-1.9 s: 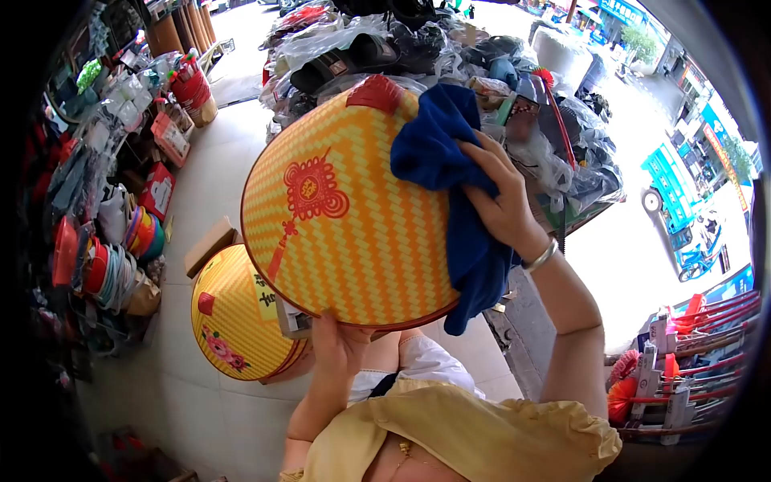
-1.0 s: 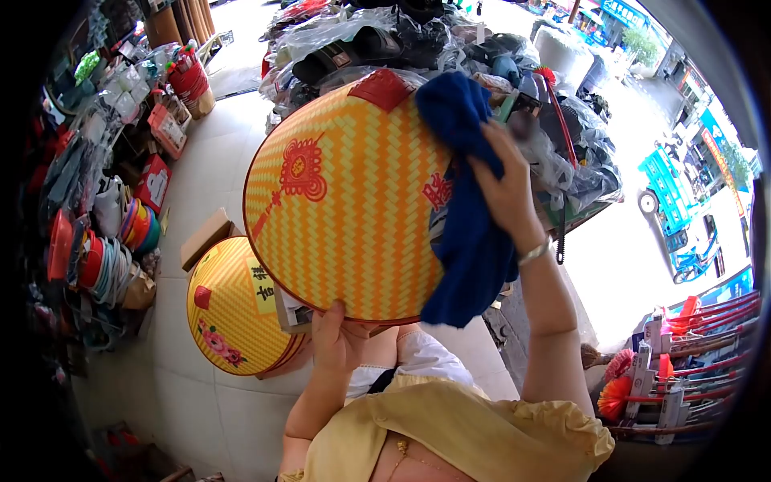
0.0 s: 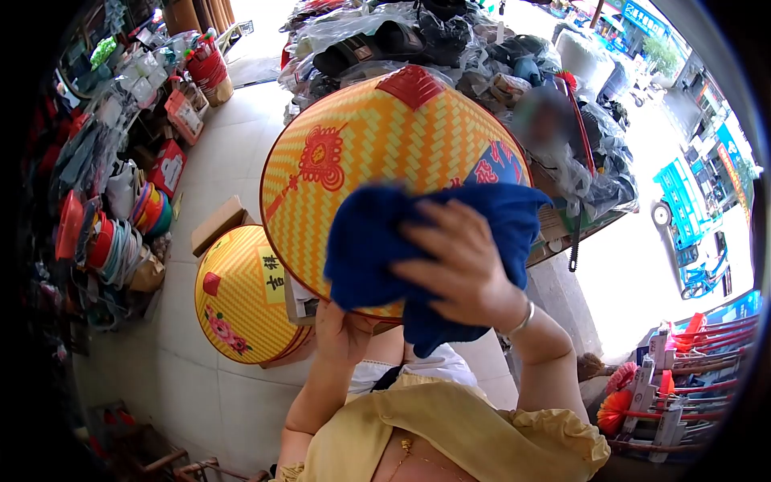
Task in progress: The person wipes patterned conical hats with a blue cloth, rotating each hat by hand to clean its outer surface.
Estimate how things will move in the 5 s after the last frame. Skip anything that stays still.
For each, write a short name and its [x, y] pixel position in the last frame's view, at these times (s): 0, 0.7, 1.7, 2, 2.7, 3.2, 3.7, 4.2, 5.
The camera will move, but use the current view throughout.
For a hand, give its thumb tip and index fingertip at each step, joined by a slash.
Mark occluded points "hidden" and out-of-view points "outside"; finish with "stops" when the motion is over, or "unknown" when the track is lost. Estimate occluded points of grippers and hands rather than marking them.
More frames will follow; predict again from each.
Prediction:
blue cloth: [416, 253] [500, 223] [461, 254] [422, 295] [457, 269] [509, 241] [422, 291] [492, 230] [472, 224]
left hand: [337, 291]/[348, 263] [335, 297]/[348, 267] [342, 296]/[358, 268] [338, 291]/[362, 269] [417, 312]/[424, 285] [337, 293]/[368, 271] [393, 302]/[394, 275] [364, 300]/[371, 271] [370, 300]/[373, 270]
right hand: [432, 277]/[409, 255] [509, 184]/[520, 159] [452, 292]/[467, 256] [436, 321]/[434, 295] [459, 311]/[472, 278] [520, 235]/[529, 202] [444, 315]/[439, 284] [497, 241]/[511, 206] [482, 233]/[494, 194]

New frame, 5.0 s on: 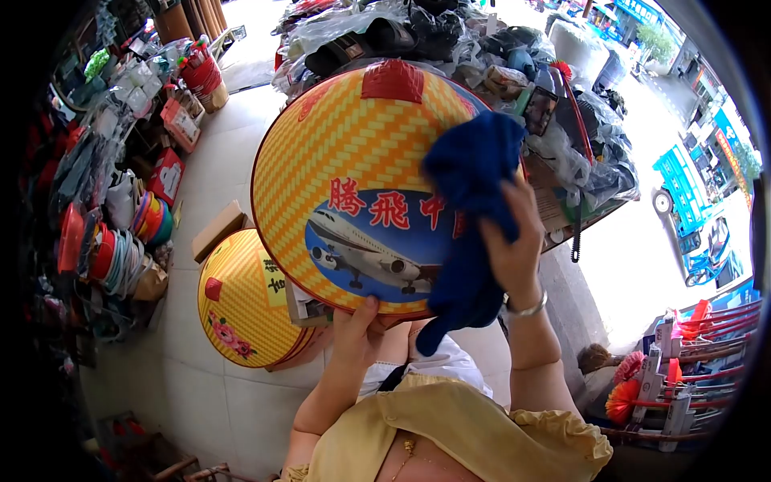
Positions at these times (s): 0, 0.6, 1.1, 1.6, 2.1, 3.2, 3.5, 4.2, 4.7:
blue cloth: [470, 217] [496, 215] [418, 250] [476, 221] [464, 198] [482, 207] [509, 217] [514, 219] [517, 213]
yellow conical hat with airplane print: [385, 189] [382, 191] [387, 190] [383, 194] [383, 195] [380, 200] [392, 199] [401, 202] [402, 198]
left hand: [370, 298]/[372, 268] [365, 300]/[369, 272] [371, 303]/[376, 279] [381, 303]/[378, 275] [380, 305]/[383, 281] [372, 333]/[378, 317] [154, 440]/[192, 443] outside outside
right hand: [480, 226]/[491, 185] [505, 166]/[512, 139] [439, 263]/[419, 230] [477, 225]/[490, 187] [473, 161]/[476, 116] [496, 123]/[502, 100] [500, 119]/[515, 100] [508, 116]/[518, 102] [509, 116]/[516, 103]

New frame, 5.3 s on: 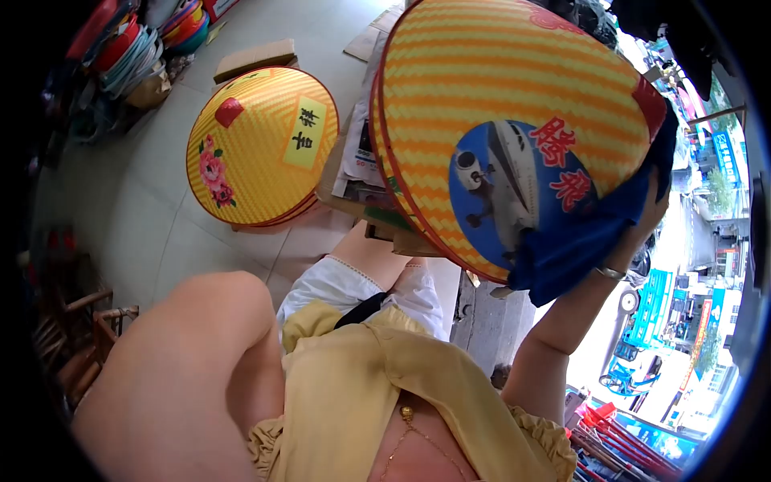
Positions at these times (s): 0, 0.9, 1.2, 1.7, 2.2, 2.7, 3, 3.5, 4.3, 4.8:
blue cloth: [596, 227] [594, 215] [611, 203] [640, 171] [561, 228] [603, 202] [620, 168] [609, 208] [593, 231] [526, 265]
yellow conical hat with airplane print: [508, 139] [537, 133] [530, 131] [542, 145] [549, 143] [537, 135] [530, 137] [536, 133] [545, 139] [554, 150]
right hand: [652, 168]/[657, 162] [652, 166]/[660, 155] [606, 200]/[645, 176] [638, 141]/[674, 106] [539, 252]/[550, 223] [645, 149]/[643, 134] [652, 117]/[653, 90] [639, 156]/[640, 142] [620, 205]/[630, 193] [509, 295]/[506, 289]

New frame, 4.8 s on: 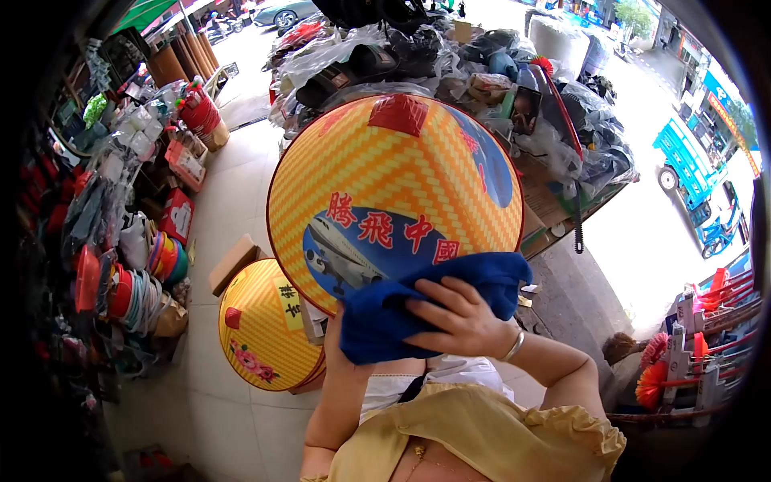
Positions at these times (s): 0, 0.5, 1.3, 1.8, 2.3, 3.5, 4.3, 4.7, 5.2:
blue cloth: [422, 307] [474, 267] [453, 286] [490, 244] [496, 236] [515, 236] [403, 258] [456, 224] [430, 195]
yellow conical hat with airplane print: [395, 211] [388, 210] [355, 215] [343, 229] [333, 238] [263, 324] stops
yellow conical hat with bamboo print: hidden hidden hidden [342, 352] [342, 352] [342, 352] [369, 213] [387, 199] [403, 200]
left hand: [338, 301]/[357, 278] [328, 299]/[339, 273] [393, 309]/[393, 288] [370, 314]/[370, 280] [399, 323]/[405, 290] [288, 370]/[289, 363] [335, 289]/[320, 268] [389, 179]/[382, 153] [395, 200]/[379, 159]
right hand: [429, 334]/[411, 334] [486, 282]/[491, 276] [472, 283]/[483, 269] [501, 216]/[518, 199] [502, 214]/[516, 195] [522, 220]/[542, 196] [414, 287]/[391, 251] [461, 220]/[469, 184] [416, 201]/[414, 148]

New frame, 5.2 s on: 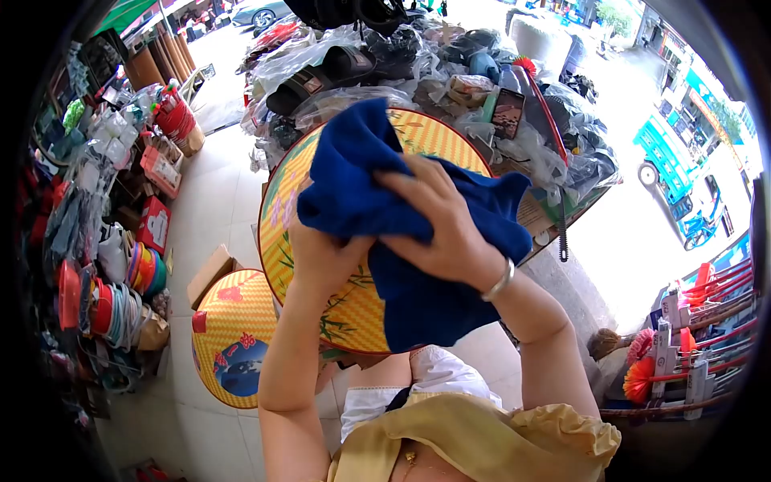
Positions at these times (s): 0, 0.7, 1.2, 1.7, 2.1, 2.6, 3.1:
blue cloth: [410, 223] [422, 244] [457, 246] [382, 264] [321, 264] [362, 229] [379, 233]
yellow conical hat with bamboo print: [379, 229] [368, 226] [374, 238] [376, 245] [376, 234] [375, 229] [377, 226]
left hand: [371, 225]/[353, 180] [368, 201]/[354, 158] [369, 205]/[352, 160] [380, 279]/[377, 229] [274, 234]/[277, 178] [315, 190]/[311, 147] [398, 245]/[386, 175]
right hand: [395, 229]/[392, 170] [417, 271]/[413, 225] [459, 237]/[473, 196] [445, 206]/[433, 167] [469, 199]/[477, 172] [477, 209]/[487, 189] [485, 209]/[495, 192]

